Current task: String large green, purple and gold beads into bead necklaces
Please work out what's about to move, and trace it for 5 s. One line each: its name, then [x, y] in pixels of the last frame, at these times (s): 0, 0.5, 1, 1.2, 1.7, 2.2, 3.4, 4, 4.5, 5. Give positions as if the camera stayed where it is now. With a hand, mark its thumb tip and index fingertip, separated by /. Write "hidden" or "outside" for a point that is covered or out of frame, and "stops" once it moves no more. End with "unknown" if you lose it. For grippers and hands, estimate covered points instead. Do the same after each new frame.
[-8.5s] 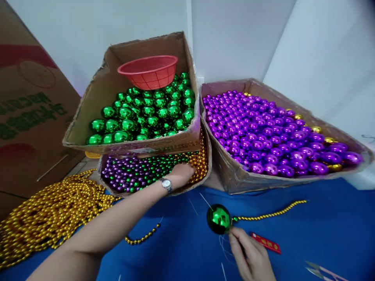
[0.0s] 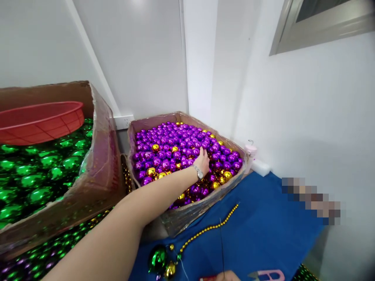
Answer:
large purple bead: hidden hidden hidden hidden hidden hidden [124, 254] [124, 280] outside outside
long beading needle: hidden hidden [195, 272] [199, 276] [182, 264] [184, 267] outside outside outside outside
left hand: [206, 173]/[209, 171] [183, 170]/[181, 158] [167, 185]/[165, 175] [169, 186]/[168, 175] [168, 185]/[169, 176] [167, 189]/[170, 171] [120, 253]/[125, 238] outside/[129, 262] outside/[130, 275] [85, 263]/[94, 261]

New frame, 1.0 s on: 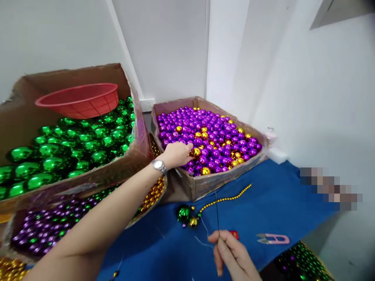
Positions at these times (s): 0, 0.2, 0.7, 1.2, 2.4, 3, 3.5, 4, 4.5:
large purple bead: hidden hidden hidden hidden [167, 195] [169, 209] [172, 221] [186, 228] [181, 230]
long beading needle: [217, 214] [221, 216] [207, 209] [209, 211] [188, 218] [189, 226] [188, 231] [178, 218] [172, 219]
left hand: [192, 156]/[189, 148] [193, 156]/[192, 149] [195, 153]/[195, 147] [197, 154]/[198, 141] [165, 193]/[166, 186] [173, 213]/[170, 201] [173, 226]/[171, 208] [132, 204]/[137, 204] [148, 198]/[152, 193]
right hand: [218, 239]/[207, 243] [223, 237]/[212, 236] [213, 236]/[206, 230] [214, 236]/[207, 230] [203, 241]/[195, 239] [199, 240]/[192, 239] [196, 243]/[190, 240] [196, 242]/[189, 243] [192, 243]/[185, 246]

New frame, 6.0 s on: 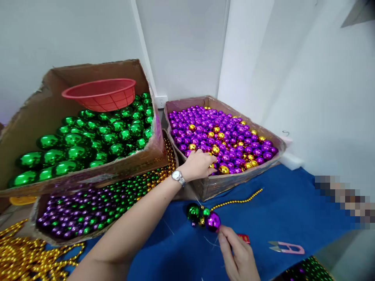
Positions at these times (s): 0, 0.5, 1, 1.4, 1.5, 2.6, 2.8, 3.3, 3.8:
large purple bead: [213, 222] [213, 220] [206, 223] [202, 221] [200, 221] [201, 240] [195, 243] stops
small green bead: [206, 212] [206, 209] [198, 214] [195, 211] [193, 212] [197, 230] [188, 235] [187, 233] [188, 236]
large gold bead: hidden [189, 191] [183, 193] [186, 202] [184, 203] [190, 219] [180, 226] [178, 225] [181, 229]
small purple bead: hidden hidden hidden hidden hidden hidden [139, 204] [160, 209] [169, 221]
long beading needle: [202, 207] [202, 204] [193, 207] hidden hidden [182, 209] [171, 216] [170, 216] hidden
left hand: [217, 168]/[217, 163] [196, 197]/[191, 183] [180, 190]/[183, 187] [187, 205]/[185, 196] [186, 206]/[183, 196] [107, 211]/[111, 208] [135, 204]/[139, 199] [158, 209]/[159, 206] [172, 222]/[171, 217]
right hand: [222, 237]/[214, 232] [221, 236]/[214, 231] [217, 240]/[209, 236] [214, 239]/[207, 230] [214, 241]/[206, 230] [207, 244]/[203, 232] [204, 246]/[200, 234] [205, 245]/[202, 233] [204, 247]/[198, 236]

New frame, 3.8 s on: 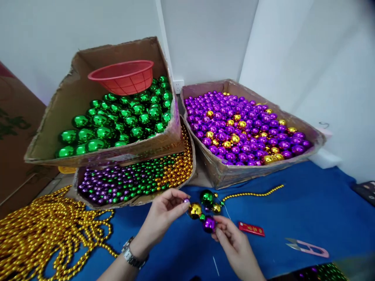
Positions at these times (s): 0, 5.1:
large purple bead: [209, 225] [181, 218]
small green bead: [202, 218] [183, 230]
large gold bead: [195, 211] [190, 233]
small purple bead: [186, 202] [203, 235]
left hand: [189, 204]/[188, 199] [169, 116]/[168, 103]

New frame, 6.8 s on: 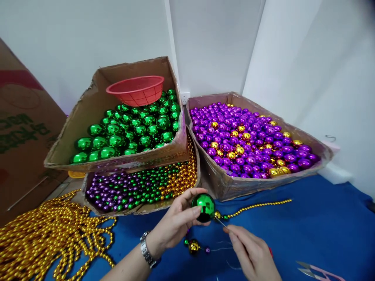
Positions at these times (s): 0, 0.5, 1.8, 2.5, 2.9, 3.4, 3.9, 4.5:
large green bead: [203, 208] [201, 210] [200, 208] [204, 211] [209, 220] [216, 214] stops
small gold bead: hidden hidden hidden hidden hidden hidden [192, 179] [197, 189]
long beading needle: [220, 222] [219, 224] [218, 224] [218, 224] [198, 210] [206, 200] [207, 198] [205, 202]
left hand: [203, 209]/[206, 191] [200, 211]/[204, 196] [198, 208]/[203, 195] [206, 214]/[209, 199] [208, 227]/[210, 199] [191, 180]/[193, 177] [190, 177]/[193, 175] [197, 188]/[197, 187]
right hand: [233, 237]/[223, 232] [232, 239]/[223, 233] [229, 239]/[220, 234] [225, 236]/[217, 237] [224, 236]/[215, 236] [229, 233]/[221, 233] [231, 233]/[222, 231] [231, 237]/[223, 233]

